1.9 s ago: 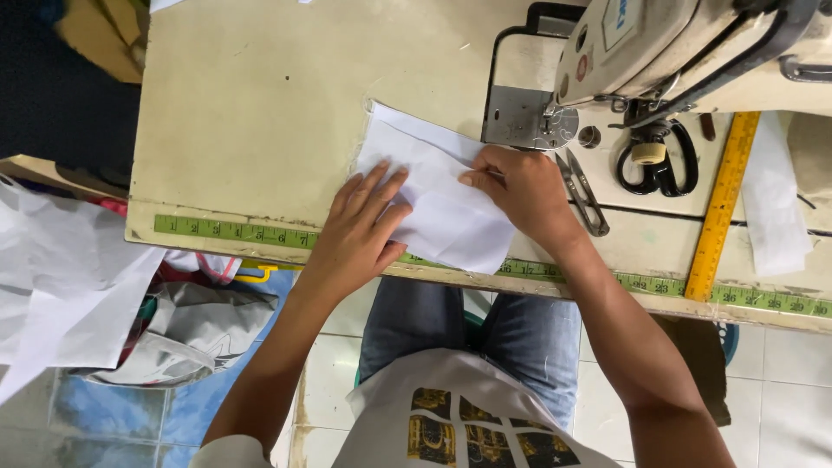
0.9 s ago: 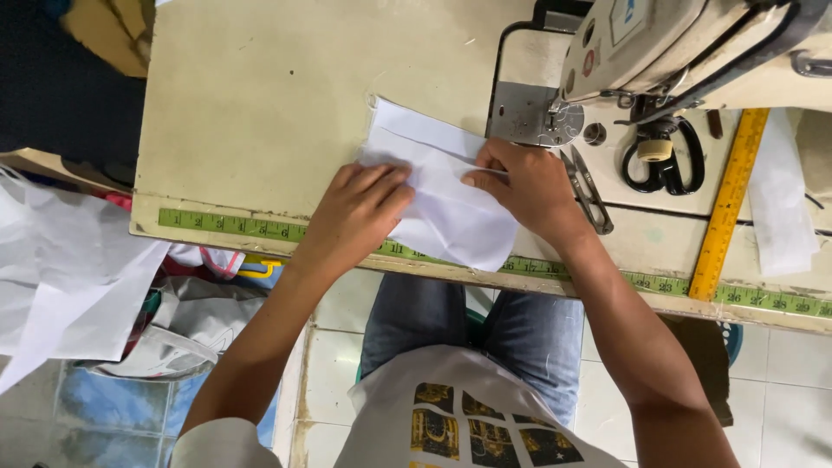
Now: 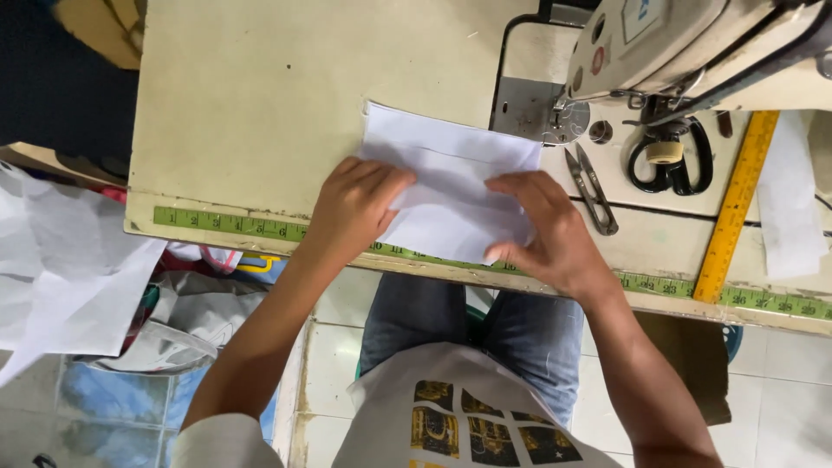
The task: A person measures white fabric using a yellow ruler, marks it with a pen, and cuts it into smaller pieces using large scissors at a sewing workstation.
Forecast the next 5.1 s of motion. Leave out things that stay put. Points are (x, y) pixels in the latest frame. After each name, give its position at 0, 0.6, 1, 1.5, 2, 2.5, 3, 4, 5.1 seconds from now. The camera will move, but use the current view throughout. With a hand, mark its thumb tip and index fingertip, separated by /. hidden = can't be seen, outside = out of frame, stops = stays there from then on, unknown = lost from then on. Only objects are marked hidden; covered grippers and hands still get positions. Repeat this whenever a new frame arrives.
folded white fabric piece: (449, 143) (457, 132) (456, 132) (466, 140) (243, 116) (456, 182) (560, 283) (552, 283) (584, 311)
white fabric piece with angled corners: (452, 211) (448, 203) (459, 202) (440, 198) (466, 155) (782, 164) (809, 168) stops
metal thread snips: (593, 192) (593, 192) (593, 192) (593, 192) (593, 192) (593, 192) (593, 192) (677, 169) (685, 179)
large black scissors: (671, 156) (671, 156) (671, 156) (671, 156) (671, 156) (671, 156) (671, 156) (736, 136) (733, 138)
left hand: (393, 184)/(411, 180) (414, 138)/(404, 113) (432, 181)/(439, 162) (405, 147)/(419, 138) (249, 141)/(249, 137) (463, 211)/(447, 219) (539, 308)/(531, 318) (536, 260)/(532, 266) (571, 287)/(585, 282)
right hand: (477, 228)/(493, 184) (505, 179)/(522, 169) (512, 181)/(539, 162) (431, 264)/(426, 218) (456, 232)/(450, 195) (816, 188)/(830, 165) (620, 246)/(590, 222) (684, 210)/(685, 169) (690, 359)/(702, 344)

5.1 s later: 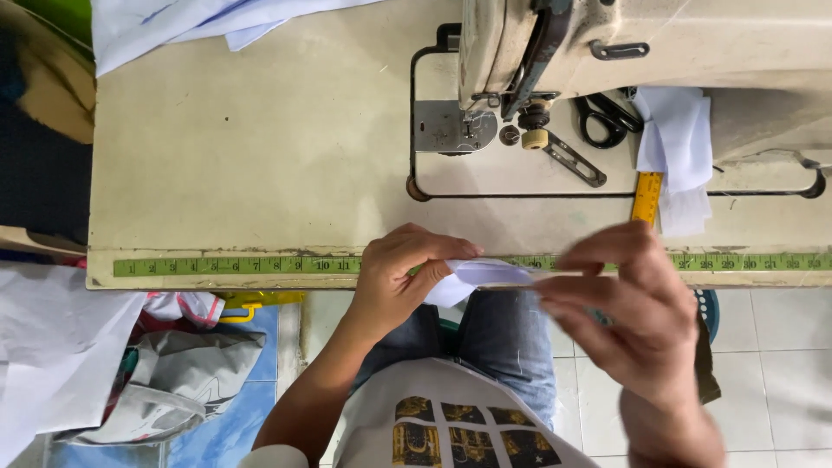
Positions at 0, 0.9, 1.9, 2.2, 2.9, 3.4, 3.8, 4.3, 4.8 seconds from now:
folded white fabric piece: (471, 277) (470, 282) (493, 267) (479, 260) (486, 224) (480, 223) (478, 212) (479, 203) (474, 197)
left hand: (456, 258)/(468, 251) (472, 276)/(480, 263) (472, 256)/(478, 249) (463, 230)/(466, 225) (460, 183)/(464, 174) (471, 211)/(464, 168) (471, 195)/(464, 155) (471, 183)/(467, 144) (469, 178)/(463, 142)
right hand: (538, 293)/(541, 278) (494, 273)/(493, 265) (508, 251)/(506, 243) (501, 229)/(502, 229) (487, 164)/(497, 155) (483, 177)/(472, 153) (473, 183)/(471, 149) (475, 175)/(471, 138) (474, 174)/(471, 137)

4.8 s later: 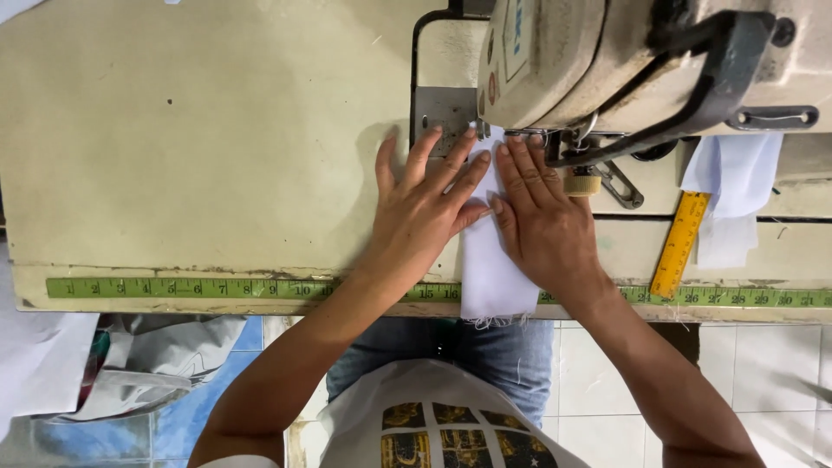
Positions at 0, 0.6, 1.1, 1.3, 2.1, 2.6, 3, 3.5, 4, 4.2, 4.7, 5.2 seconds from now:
folded white fabric piece: (491, 227) (489, 226) (493, 225) (492, 224) (495, 209) (506, 228) (512, 223) (525, 232) (517, 228) (521, 230) (519, 229) (514, 218)
left hand: (486, 201)/(484, 158) (485, 199)/(482, 155) (489, 200)/(483, 155) (487, 199)/(484, 150) (487, 187)/(487, 142) (466, 233)/(464, 210) (493, 248)/(486, 241) (487, 244)/(485, 245) (474, 239)/(474, 243) (481, 247)/(479, 248) (488, 274)/(482, 271) (483, 271)/(478, 271)
right hand: (493, 196)/(493, 149) (495, 196)/(495, 151) (498, 194)/(496, 148) (499, 194)/(497, 149) (496, 179)/(492, 138) (517, 217)/(523, 167) (568, 345)/(560, 331) (588, 299)/(559, 303) (528, 286)/(504, 278) (517, 294)/(501, 280) (504, 297)/(496, 278) (569, 296)/(566, 285)

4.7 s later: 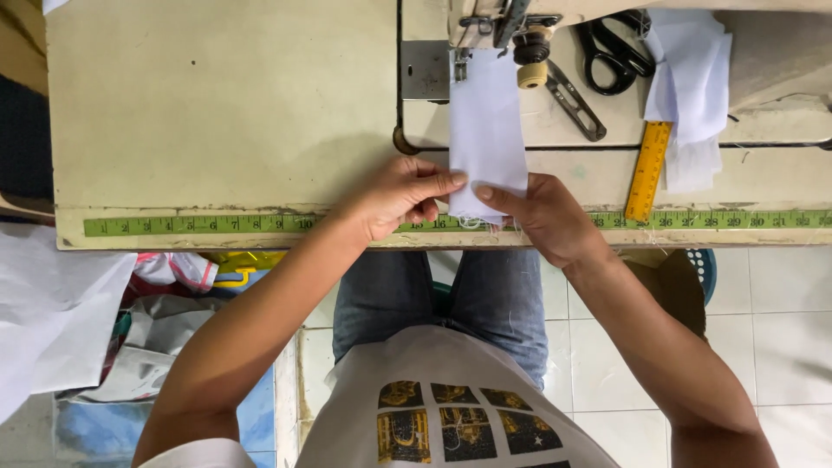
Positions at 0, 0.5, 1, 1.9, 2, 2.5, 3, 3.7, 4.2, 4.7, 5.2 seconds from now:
folded white fabric piece: (486, 135) (484, 132) (478, 127) (479, 129) (480, 128) (480, 117) (477, 118) (471, 103) (472, 98) (472, 83) (471, 77)
left hand: (463, 178)/(460, 184) (460, 182)/(457, 188) (453, 177)/(452, 185) (451, 104)/(458, 98) (453, 110)/(458, 103) (468, 191)/(474, 151) (467, 197)/(459, 165) (457, 189)/(460, 152) (456, 185)/(459, 150) (457, 172)/(459, 141) (460, 159)/(463, 129)
right hand: (476, 193)/(471, 185) (535, 194)/(533, 187) (498, 145)/(476, 143) (494, 153)/(476, 152) (493, 152)/(476, 152) (499, 161)/(470, 139) (478, 174)/(458, 149) (480, 163)/(458, 145) (481, 156)/(458, 139) (481, 144)/(459, 125) (480, 132)/(459, 115)

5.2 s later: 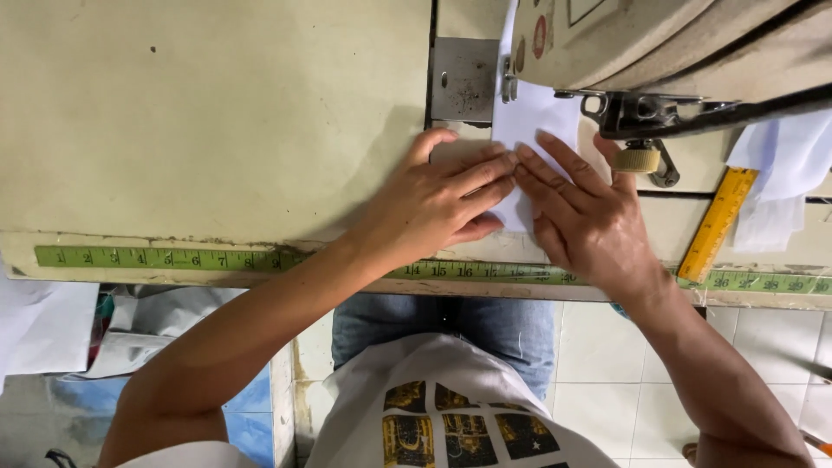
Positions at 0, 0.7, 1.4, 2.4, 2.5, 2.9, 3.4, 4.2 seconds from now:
folded white fabric piece: (533, 122) (539, 133) (535, 95) (428, 71) (421, 78) (399, 88) (408, 98) (325, 119)
metal thread snips: (664, 166) (664, 166) (664, 166) (494, 173) (446, 160) (405, 146) (346, 173) (499, 249)
left hand: (504, 221)/(512, 186) (501, 198)/(508, 165) (482, 3)/(459, 16) (359, 116)/(356, 135) (355, 122)/(354, 142) (338, 132)/(346, 144) (322, 166)/(341, 170) (346, 157)/(335, 122)
right hand: (538, 202)/(511, 172) (631, 239)/(628, 216) (639, 159)/(654, 130) (510, 193)/(495, 184) (465, 176)/(447, 181) (417, 162)/(402, 179) (358, 196)/(347, 212) (486, 268)/(495, 242)

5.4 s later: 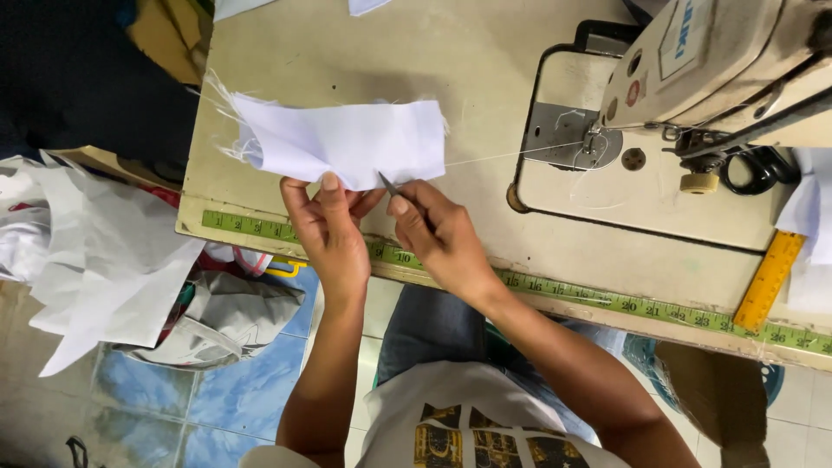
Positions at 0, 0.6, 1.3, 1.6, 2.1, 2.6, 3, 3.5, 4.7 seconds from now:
folded white fabric piece: (341, 140) (342, 154) (412, 156) (411, 165) (400, 172) (417, 175) (391, 184) (382, 174) (418, 145)
metal thread snips: (395, 194) (412, 221) (500, 178) (473, 237) (446, 241) (450, 229) (511, 211) (507, 255) hidden
left hand: (323, 185)/(319, 170) (325, 197)/(315, 176) (404, 187)/(408, 177) (397, 188)/(406, 177) (393, 210)/(403, 194) (402, 208)/(413, 194) (369, 203)/(380, 189) (357, 202)/(366, 193) (406, 171)/(406, 168)
right hand: (401, 202)/(386, 211) (406, 224)/(397, 230) (487, 182)/(485, 169) (473, 229)/(474, 219) (442, 245)/(445, 240) (458, 233)/(447, 241) (503, 227)/(479, 220) (474, 257)/(472, 263) (746, 380)/(749, 400)

